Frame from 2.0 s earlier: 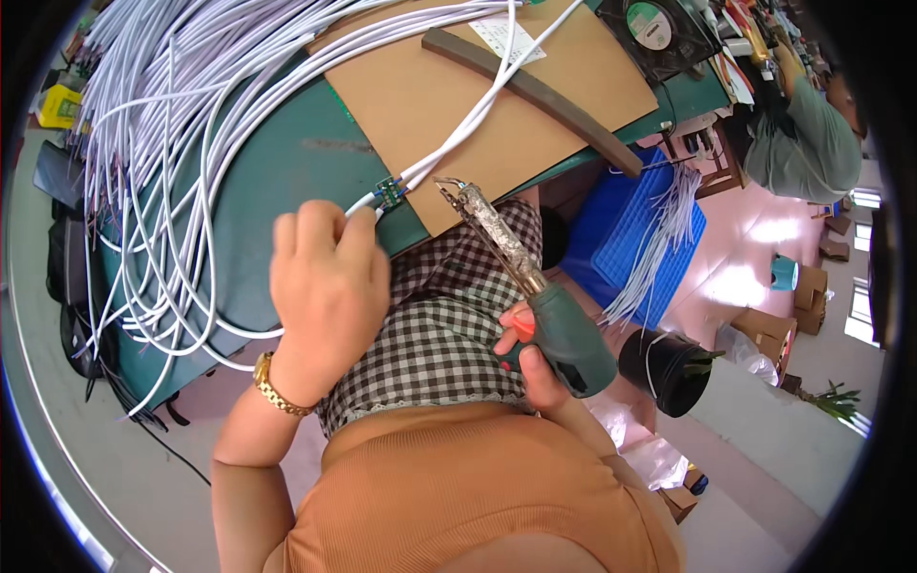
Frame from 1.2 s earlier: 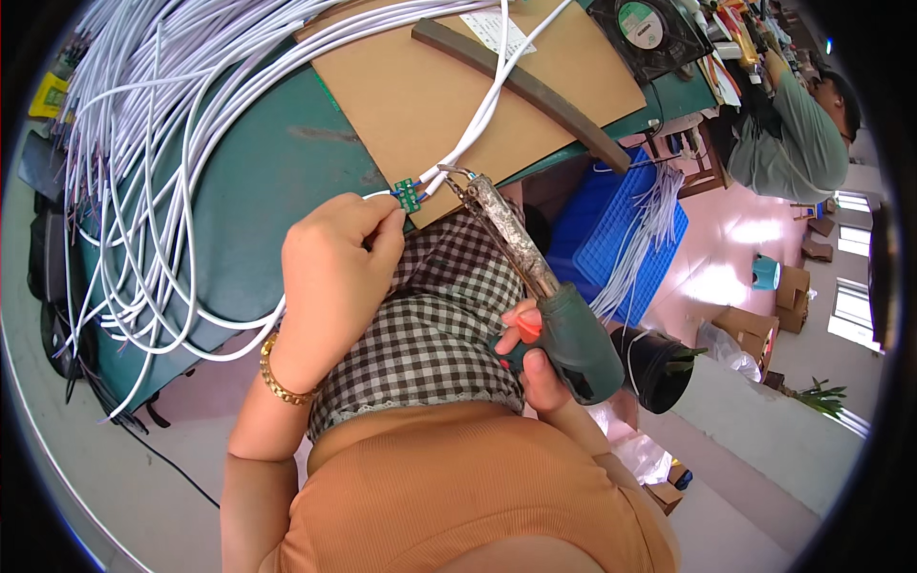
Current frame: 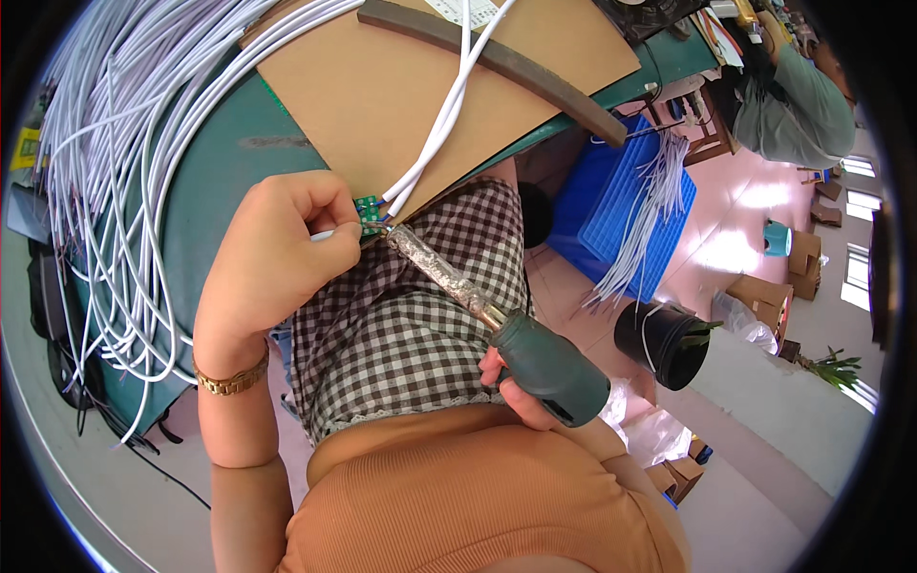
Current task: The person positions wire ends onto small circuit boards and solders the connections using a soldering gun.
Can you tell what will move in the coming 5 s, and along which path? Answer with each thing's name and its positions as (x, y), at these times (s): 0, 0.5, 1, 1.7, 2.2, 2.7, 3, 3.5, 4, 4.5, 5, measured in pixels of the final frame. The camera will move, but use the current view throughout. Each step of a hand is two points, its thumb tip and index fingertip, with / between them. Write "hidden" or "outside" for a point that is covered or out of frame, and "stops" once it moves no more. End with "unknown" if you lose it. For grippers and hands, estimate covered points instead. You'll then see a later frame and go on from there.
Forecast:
green soldering gun: (519, 337) (516, 339) (526, 342) (536, 332) (527, 327) (544, 324) (545, 316) (579, 297) (619, 284) (570, 229) (504, 198)
small green circuit board with white cables: (368, 213) (367, 215) (366, 217) (368, 218) (368, 217) (368, 217) (371, 217) (355, 219) (369, 243) (376, 237) (421, 281)
right hand: (492, 382)/(488, 350) (482, 384)/(477, 354) (489, 378)/(491, 351) (515, 380)/(507, 342) (500, 378)/(499, 349) (507, 392)/(505, 335) (503, 373)/(506, 324) (544, 351)/(531, 306) (588, 338)/(564, 275) (513, 292)/(508, 242) (445, 253)/(448, 210)

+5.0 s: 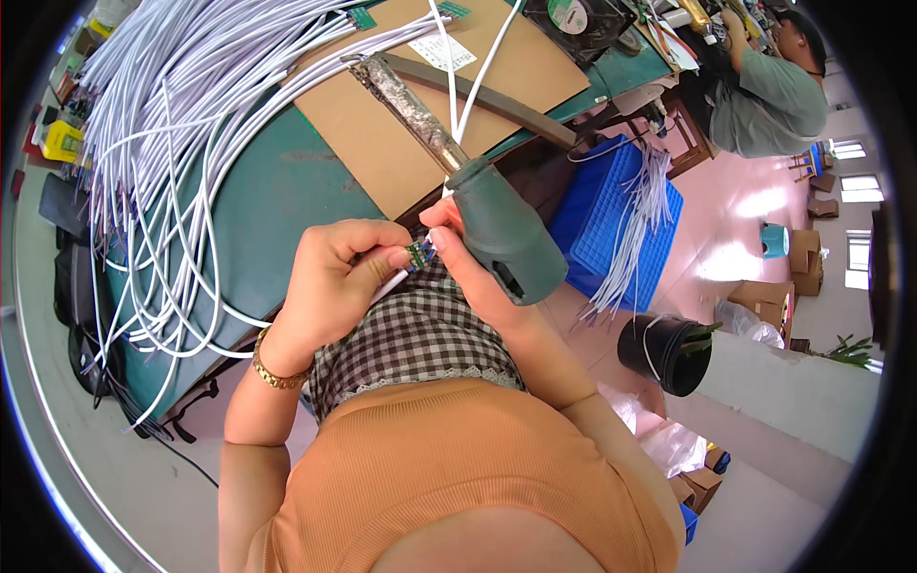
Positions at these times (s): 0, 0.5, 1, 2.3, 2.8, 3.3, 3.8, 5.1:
green soldering gun: (477, 189) (522, 148) (504, 118) (819, 184) (746, 154) (706, 162) (665, 138) (622, 135)
small green circuit board with white cables: (420, 254) (429, 261) (421, 221) outside hidden hidden hidden hidden
left hand: (401, 253)/(402, 250) (414, 253)/(423, 251) (407, 211)/(413, 215) outside unknown
right hand: (438, 234)/(437, 199) (449, 228)/(469, 182) (441, 195)/(453, 157) (789, 169)/(794, 146) (683, 136)/(705, 129) (644, 155)/(661, 141) (602, 153)/(620, 132) (562, 165)/(580, 139)

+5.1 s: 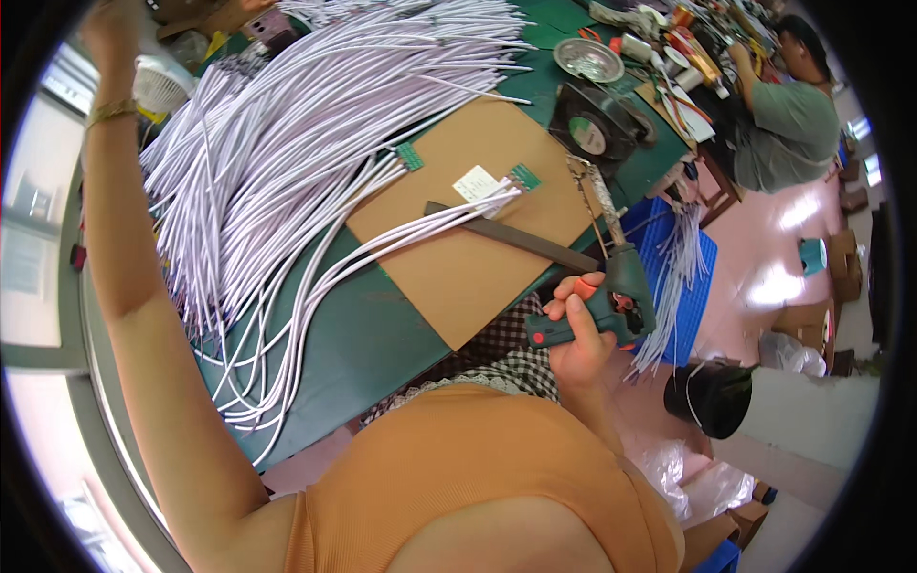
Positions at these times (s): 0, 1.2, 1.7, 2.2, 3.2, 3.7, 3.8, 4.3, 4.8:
green soldering gun: (623, 268) (630, 256) (655, 277) (669, 295) (639, 325) (620, 304) (626, 305) (625, 311) (630, 328)
wide green circuit board with white cables: (524, 178) (504, 115) (478, 130) (439, 154) (423, 329) stops
small bunch of white cables: hidden hidden hidden hidden (299, 157) (255, 205) (246, 217) (196, 288) (326, 326)
left hand: outside (484, 133)/(483, 146) unknown
right hand: (576, 299)/(591, 275) (584, 286)/(599, 262) (605, 298)/(622, 277) (619, 311)/(635, 291) (592, 349)/(607, 327) (576, 335)/(588, 311) (582, 334)/(593, 312) (586, 338)/(597, 315) (589, 351)/(602, 330)

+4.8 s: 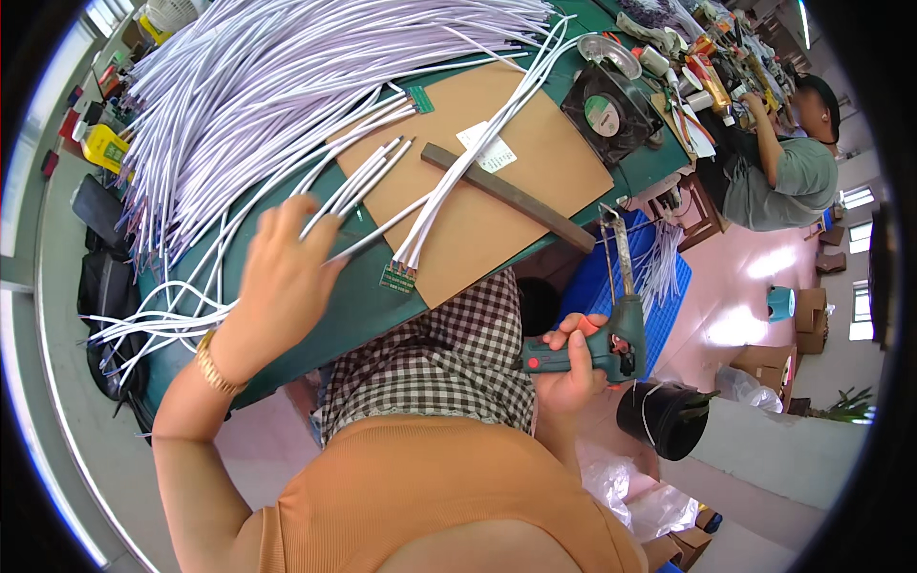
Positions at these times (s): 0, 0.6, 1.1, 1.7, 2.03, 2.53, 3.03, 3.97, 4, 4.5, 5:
green soldering gun: (625, 315) (570, 275) (600, 202) (621, 270) (629, 257) (580, 245) (616, 233) (596, 253) (598, 260) (514, 292) (517, 290)
wide green circuit board with white cables: (398, 279) (398, 279) (379, 264) (377, 261) (399, 288) (393, 278) (444, 232) (386, 278) stops
long dark metal bar: (509, 193) (509, 193) (509, 189) (523, 177) (514, 178) (490, 177) (491, 175) (478, 183) (475, 184) (484, 193) (484, 193)
single white cable: hidden (336, 270) (341, 271) (347, 273) (351, 274) (417, 202) (455, 267) (259, 406) (260, 407) (292, 392) (293, 392)
left hand: (339, 259)/(335, 222) (408, 165)/(394, 170) (430, 163)/(424, 150) (432, 166)/(418, 167) (454, 198)/(445, 188) (409, 210)/(397, 206) (428, 269)/(427, 248) (378, 311)/(390, 301) (383, 314)/(394, 305) (421, 335)/(424, 331) (426, 348)/(422, 343)
right hand: (578, 336)/(594, 315) (517, 312)/(533, 284) (565, 228)/(580, 218) (558, 259)/(591, 258) (565, 252)/(596, 245) (522, 257)/(545, 242) (536, 251)/(578, 232) (543, 263)/(564, 250) (545, 266)/(567, 254) (443, 338)/(454, 304) (445, 343)/(468, 312)

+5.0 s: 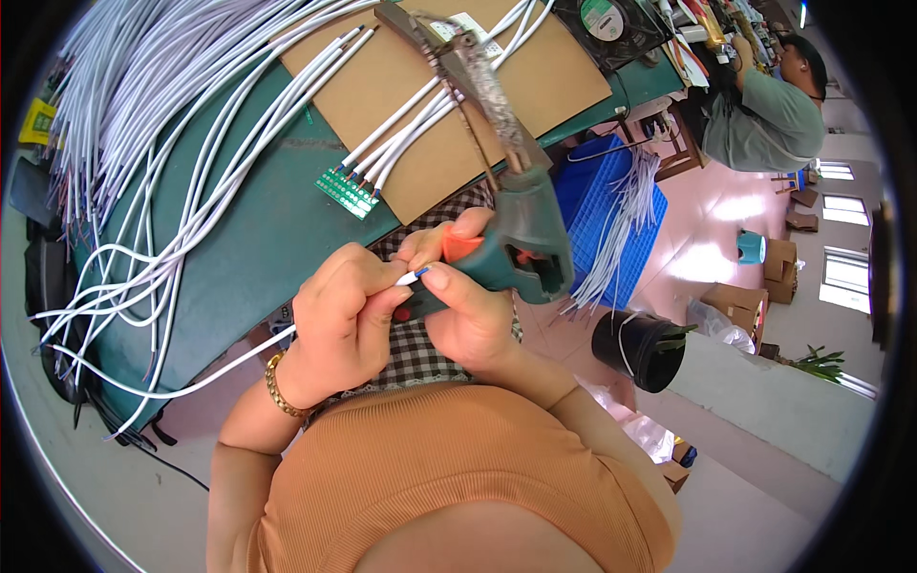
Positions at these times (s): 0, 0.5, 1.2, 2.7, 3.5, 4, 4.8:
green soldering gun: (524, 201) (509, 245) (521, 318) (530, 320) (552, 288) (551, 278) (536, 214)
single white cable: (236, 364) (216, 398) (223, 389) (226, 388) (217, 396) stops
single white cable: hidden hidden hidden hidden (177, 187) (188, 154) (262, 338)
left hand: (407, 282)/(402, 275) (331, 227)/(321, 240) (344, 229)/(332, 240) (346, 236)/(332, 246) (323, 86)/(310, 91) (307, 23)/(318, 7) (416, 297)/(416, 290)
right hand: (432, 273)/(460, 230) (459, 306)/(454, 260) (482, 363)/(472, 337) (478, 366)/(478, 338) (514, 333)/(515, 299) (509, 325)/(507, 290) (444, 290)/(469, 240)

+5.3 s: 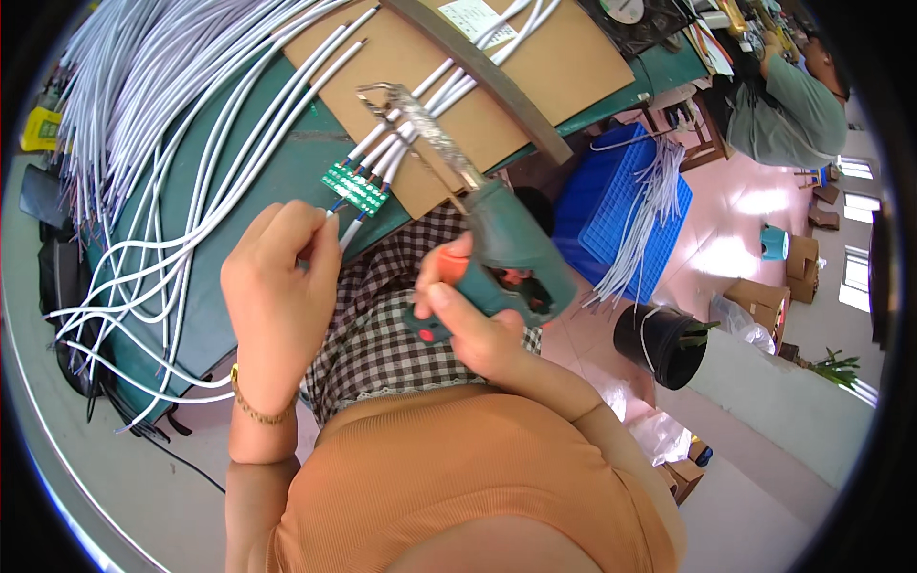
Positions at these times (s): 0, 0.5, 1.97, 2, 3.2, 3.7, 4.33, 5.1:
green soldering gun: (494, 212) (541, 296) (528, 307) (535, 306) (593, 269) (554, 156) (535, 172) (517, 291)
single white cable: (215, 384) (221, 369) (222, 367) (222, 367) (215, 378) stops
single white cable: hidden hidden hidden hidden (240, 225) (214, 264) (228, 294) (214, 324)
left hand: (327, 225)/(316, 236) (340, 220)/(326, 232) (344, 227)/(325, 233) (345, 228)/(326, 233) (339, 49)/(346, 90) (398, 261)/(397, 251) (376, 259)/(367, 264) (331, 222)/(317, 233)
right hand: (430, 295)/(449, 249) (496, 347)/(485, 316) (494, 351)/(488, 329) (492, 353)/(486, 328) (537, 316)/(530, 269) (443, 256)/(477, 179) (437, 256)/(461, 199) (484, 342)/(475, 304)

